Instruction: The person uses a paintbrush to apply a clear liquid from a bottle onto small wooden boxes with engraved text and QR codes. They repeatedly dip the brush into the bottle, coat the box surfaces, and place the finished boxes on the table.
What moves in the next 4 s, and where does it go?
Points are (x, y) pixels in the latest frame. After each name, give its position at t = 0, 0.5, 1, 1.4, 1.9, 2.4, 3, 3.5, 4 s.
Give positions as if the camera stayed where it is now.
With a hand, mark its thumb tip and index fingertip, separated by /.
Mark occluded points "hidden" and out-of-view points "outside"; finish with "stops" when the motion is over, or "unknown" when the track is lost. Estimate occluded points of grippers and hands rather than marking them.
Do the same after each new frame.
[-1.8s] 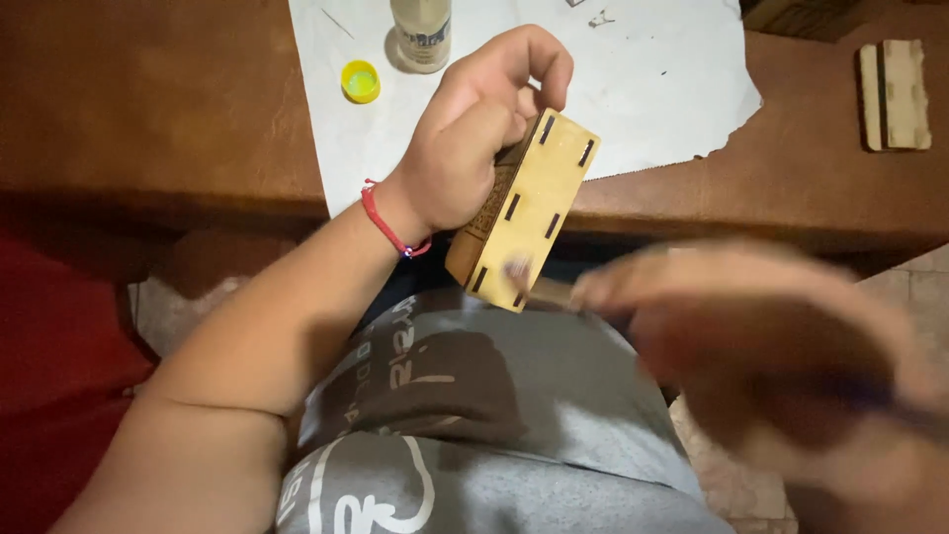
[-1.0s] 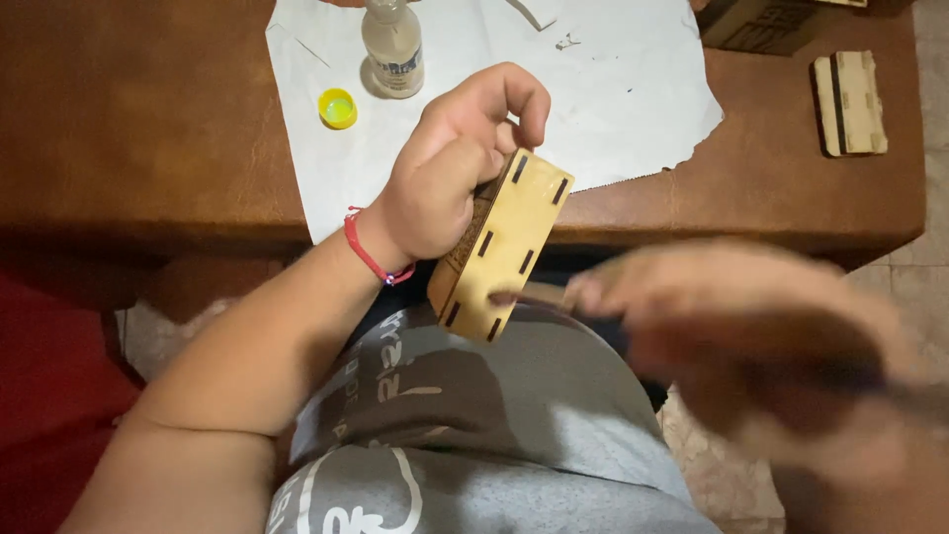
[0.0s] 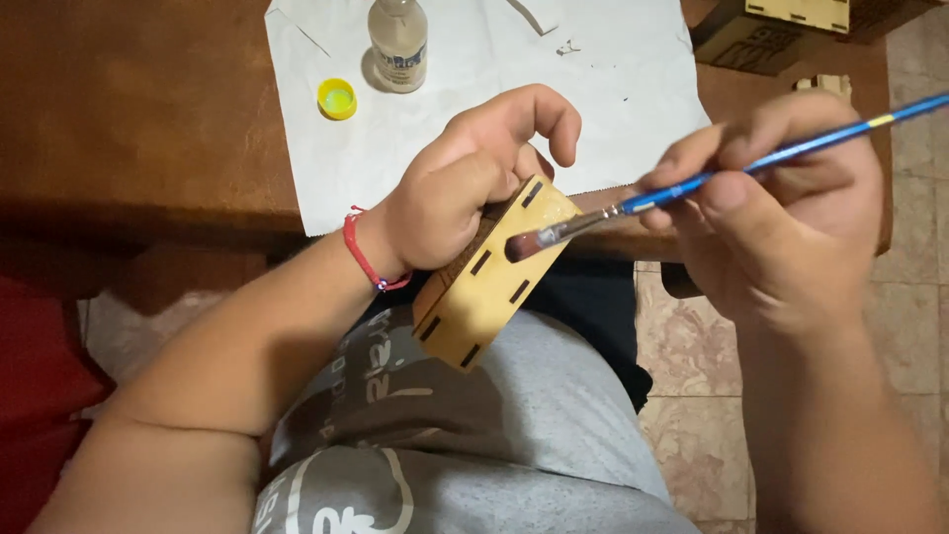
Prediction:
wooden box with engraved QR code: (492, 270) (490, 282) (491, 272) (501, 264) (495, 272) (488, 286) (486, 283) (501, 260) (511, 237)
blue paintbrush: (749, 168) (816, 167) (834, 193) (782, 265) (810, 180) (765, 312) (781, 266) (767, 318) (733, 344)
left hand: (507, 198)/(559, 163) (502, 204)/(556, 172) (504, 193)/(552, 164) (510, 187)/(555, 156) (506, 193)/(561, 152) (502, 208)/(592, 149) (500, 205)/(594, 138) (516, 165)/(589, 117) (518, 155)/(586, 97)
right hand: (709, 193)/(733, 157) (846, 158)/(872, 133) (819, 203)/(856, 189) (757, 306)/(747, 297) (776, 203)/(811, 200) (811, 269)/(790, 206) (821, 349)/(821, 284) (800, 298)/(724, 275) (658, 393)/(660, 361)

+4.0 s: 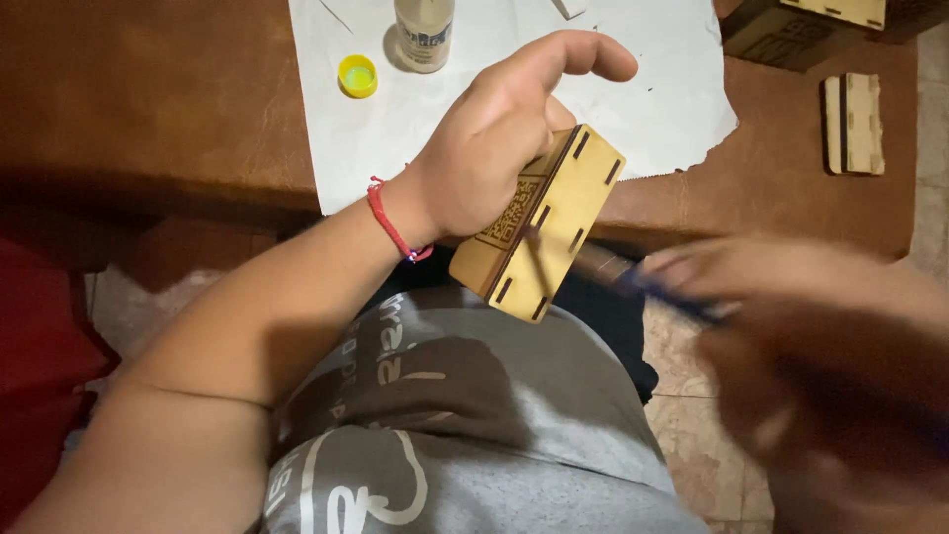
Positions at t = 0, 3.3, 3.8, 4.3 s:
wooden box with engraved QR code: (538, 223) (536, 240) (539, 227) (552, 202)
blue paintbrush: (764, 338) hidden hidden (793, 414)
left hand: (551, 137)/(625, 81) (551, 155)/(639, 91) (554, 146)/(638, 74) (553, 121)/(633, 49)

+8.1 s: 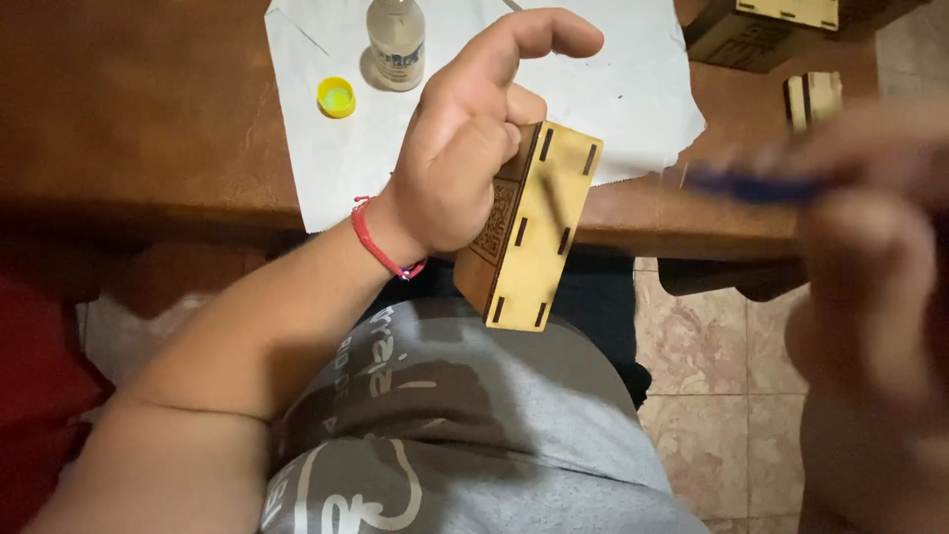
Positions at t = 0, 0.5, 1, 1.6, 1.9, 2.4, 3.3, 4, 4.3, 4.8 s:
wooden box with engraved QR code: (528, 224) (530, 213) (512, 199) (591, 90) (660, 113) (674, 112) (663, 66) outside outside outside
blue paintbrush: hidden hidden (813, 452) (911, 301) outside (924, 231) (873, 156) (915, 163) (893, 166) (871, 175)
left hand: (508, 129)/(574, 133) (517, 128)/(581, 51) (497, 114)/(563, 43) (532, 68)/(561, 24) (572, 103)/(606, 50) (552, 115)/(554, 49) (559, 139)/(529, 123) outside outside (597, 103)/(569, 133)

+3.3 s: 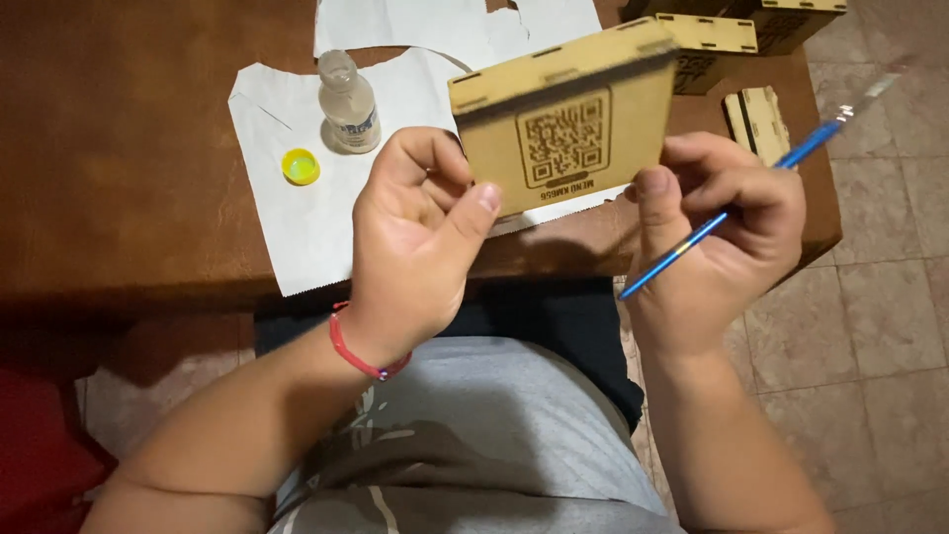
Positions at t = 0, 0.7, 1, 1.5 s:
wooden box with engraved QR code: (564, 122) outside outside outside
blue paintbrush: (765, 178) (837, 164) (819, 169) (802, 179)
left hand: (491, 190)/(460, 180) (526, 16)/(523, 24) (525, 24)/(524, 31) (528, 149)/(508, 178)
right hand: (656, 167)/(703, 199) (760, 142)/(765, 178) (744, 149)/(749, 183) (731, 162)/(739, 194)

